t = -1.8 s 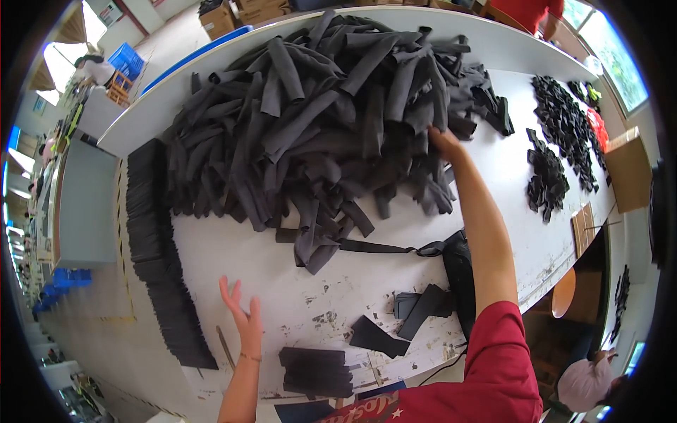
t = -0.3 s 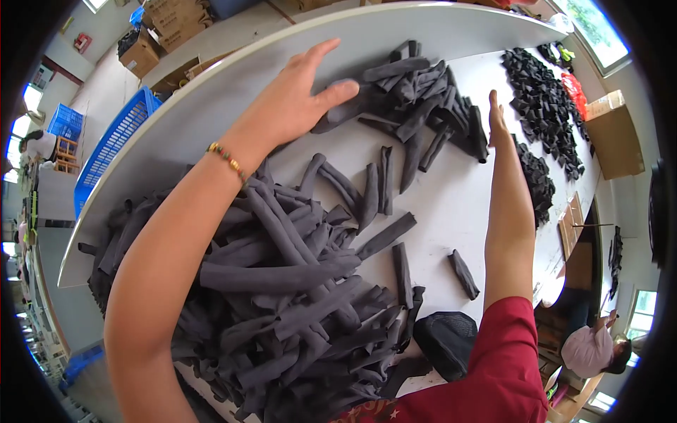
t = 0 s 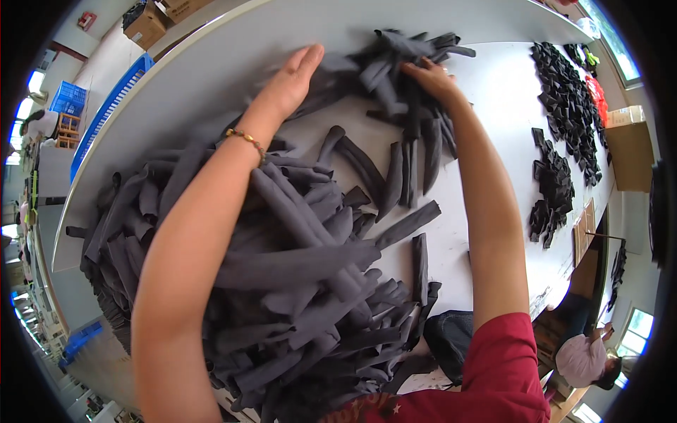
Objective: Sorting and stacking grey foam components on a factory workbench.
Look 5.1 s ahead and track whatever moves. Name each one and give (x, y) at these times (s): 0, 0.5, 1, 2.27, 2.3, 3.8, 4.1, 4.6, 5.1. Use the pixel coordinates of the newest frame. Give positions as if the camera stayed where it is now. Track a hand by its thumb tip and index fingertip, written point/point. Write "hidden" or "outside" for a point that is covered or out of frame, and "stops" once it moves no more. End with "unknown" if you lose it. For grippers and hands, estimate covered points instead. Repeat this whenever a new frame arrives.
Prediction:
heap of grey fabric sleeves: (270, 275) (267, 317) (236, 275) (224, 283) (221, 289) (243, 341) (242, 354) (225, 340) (225, 340)
bunch of grey fabric sleeves: (397, 76) (320, 97) hidden hidden hidden hidden hidden hidden hidden
left hand: (325, 50)/(312, 48) (294, 76)/(292, 68) (203, 371)/(169, 348) (244, 402)/(247, 393) (244, 404)/(247, 394) (235, 407)/(214, 406) (252, 416)/(240, 416) outside (260, 422)/(257, 418)
right hand: (400, 68)/(420, 59) (309, 155)/(314, 105) (232, 398)/(197, 355) (288, 349)/(295, 343) (296, 349)/(305, 341) (260, 369)/(242, 360) (304, 369)/(293, 361) (346, 420)/(342, 412) (351, 416)/(346, 408)

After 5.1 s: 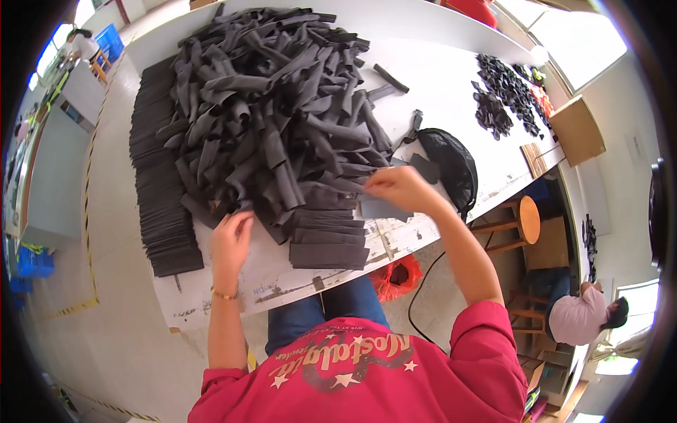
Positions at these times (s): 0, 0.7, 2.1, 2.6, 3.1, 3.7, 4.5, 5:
grey fabric sleeve: hidden (358, 187) (268, 241) (288, 249) (272, 246) (272, 251) stops
flat dark foam insert: hidden (405, 210) (340, 275) (344, 260) (327, 265) hidden hidden hidden
left hand: (252, 219)/(251, 213) (345, 200)/(346, 194) (270, 232)/(274, 228) (291, 235)/(297, 232) (298, 237)/(311, 231) (297, 242)/(316, 241) (279, 243)/(299, 232) (280, 242)/(299, 231)
right hand: (377, 189)/(370, 183) (407, 204)/(421, 190) (341, 288)/(341, 269) (337, 267)/(336, 252) (320, 274)/(323, 254) (320, 276)/(321, 266) (320, 268)/(323, 265) (319, 265)/(319, 261)

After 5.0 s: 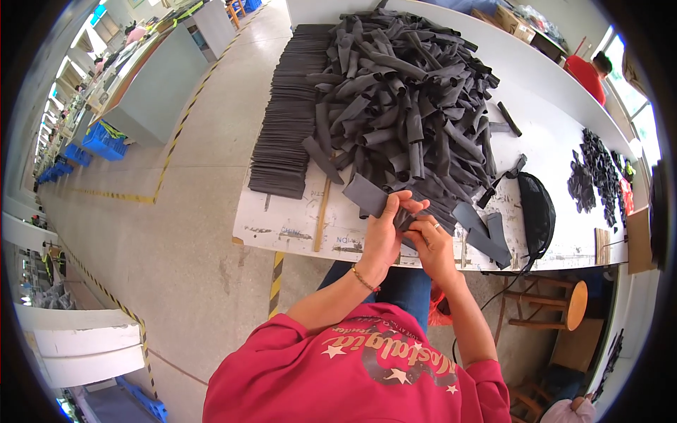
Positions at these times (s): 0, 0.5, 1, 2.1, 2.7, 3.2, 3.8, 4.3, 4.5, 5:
heap of grey fabric sleeves: (404, 100) (404, 100) (404, 100) (404, 100) (404, 100) (406, 96) (419, 99) stops
grey fabric sleeve: (378, 203) (377, 200) (363, 194) (384, 254) (408, 254) stops
grey fabric sleeve: hidden hidden hidden hidden hidden (322, 161) (334, 157) (372, 166) (385, 182) (382, 203)
left hand: (392, 196)/(409, 196) (389, 195)/(408, 195) (363, 176)/(382, 172) (368, 224)/(376, 221) (392, 244)/(385, 230) (333, 174)/(321, 166) (331, 161)/(327, 162) (365, 167)/(375, 169) (378, 179)/(379, 170) (383, 193)/(379, 175)
right hand: (409, 234)/(412, 230) (404, 230)/(405, 227) (416, 220)/(416, 224) (402, 275)/(408, 267) (434, 236)/(445, 232) (384, 180)/(379, 164) (446, 164)/(443, 152) (483, 260)/(486, 244) (481, 258)/(484, 250) (480, 247)/(484, 241)

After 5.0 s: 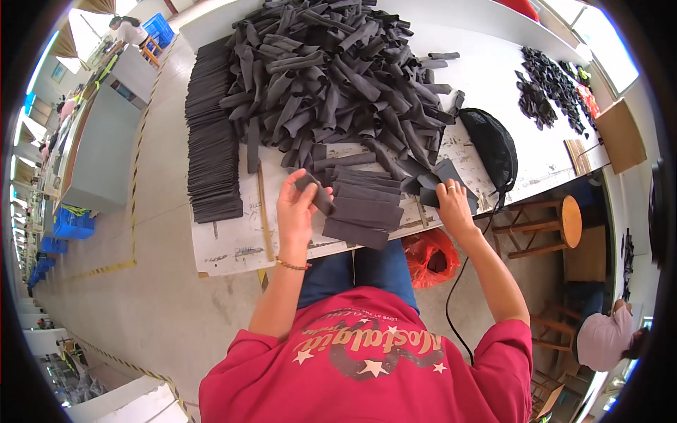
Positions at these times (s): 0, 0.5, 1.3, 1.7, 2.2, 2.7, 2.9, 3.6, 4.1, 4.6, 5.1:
grey fabric sleeve: (315, 194) (313, 188) (315, 191) (303, 198) (310, 203) (301, 201) (299, 201) (292, 199) (316, 199) (362, 196) (361, 194)
grey fabric sleeve: hidden hidden hidden hidden hidden hidden hidden hidden hidden (309, 171) (279, 182)
flat dark foam insert: (432, 195) (391, 213) (370, 212) (353, 220) hidden hidden hidden hidden hidden hidden hidden
left hand: (312, 184)/(304, 167) (314, 181)/(316, 178) (333, 189)/(334, 174) (335, 190)/(351, 187) (331, 191)/(347, 185) (324, 189)/(340, 181) (321, 188)/(338, 179) (297, 182)/(316, 169) (267, 181)/(283, 164) (307, 184)/(299, 181) (270, 183)/(279, 183)
right hand: (442, 200)/(443, 193) (390, 226)/(395, 199) (362, 221)/(364, 195) (353, 227)/(356, 210) (359, 228)/(360, 218) (355, 219)/(356, 216) (353, 218)/(353, 214) (349, 208)/(356, 206) (360, 189)/(358, 196) (407, 192)/(411, 191) (434, 204)/(437, 197)

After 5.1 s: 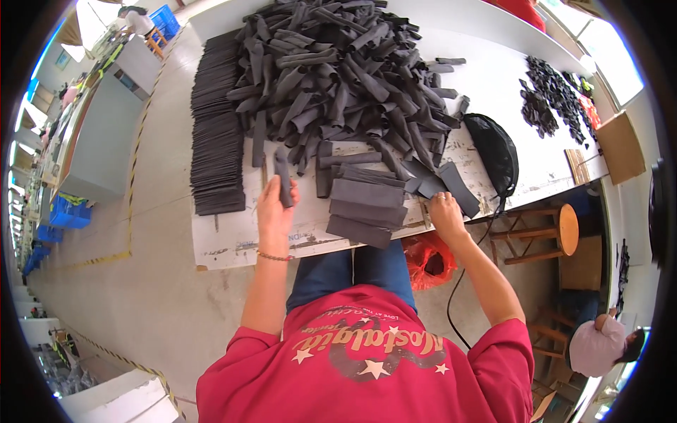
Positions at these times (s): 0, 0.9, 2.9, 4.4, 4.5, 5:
grey fabric sleeve: (284, 177) (298, 185) (283, 206) (256, 208) (267, 209) (291, 223)
flat dark foam insert: (432, 189) (368, 213) (362, 205) hidden hidden hidden
left hand: (275, 177)/(284, 179) (306, 182)/(309, 171) (309, 178)/(325, 169) (276, 180)/(297, 164) (276, 181)/(296, 166) (238, 191)/(238, 184)
right hand: (435, 206)/(439, 199) (374, 225)/(373, 202) (363, 217)/(364, 213) (353, 194)/(348, 193) (336, 197)/(335, 197) (320, 218)/(325, 218)

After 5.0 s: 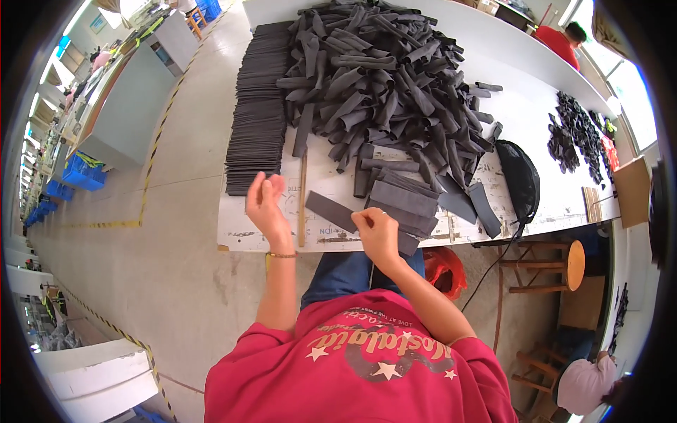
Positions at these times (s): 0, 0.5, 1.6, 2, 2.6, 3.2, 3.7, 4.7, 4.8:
grey fabric sleeve: (389, 165) (395, 164) (362, 171) (371, 178) (374, 179) (362, 183) (353, 187) stops
flat dark foam insert: (457, 205) (465, 207) (419, 212) (419, 204) (429, 198) (409, 216) hidden hidden hidden
left hand: (277, 177)/(276, 171) (395, 165)/(393, 157) (360, 166)/(366, 158) (368, 175)/(374, 165) (371, 176)/(377, 165) (390, 182)/(403, 177) (381, 183)/(398, 180) (362, 176)/(379, 169) (362, 175)/(378, 168)
right hand: (353, 216)/(358, 217) (477, 213)/(482, 210) (416, 224)/(422, 202) (424, 216)/(424, 204) (432, 209)/(433, 195) (397, 218)/(410, 199) (393, 223)/(398, 209) (397, 213)/(398, 206) (396, 212)/(397, 205)

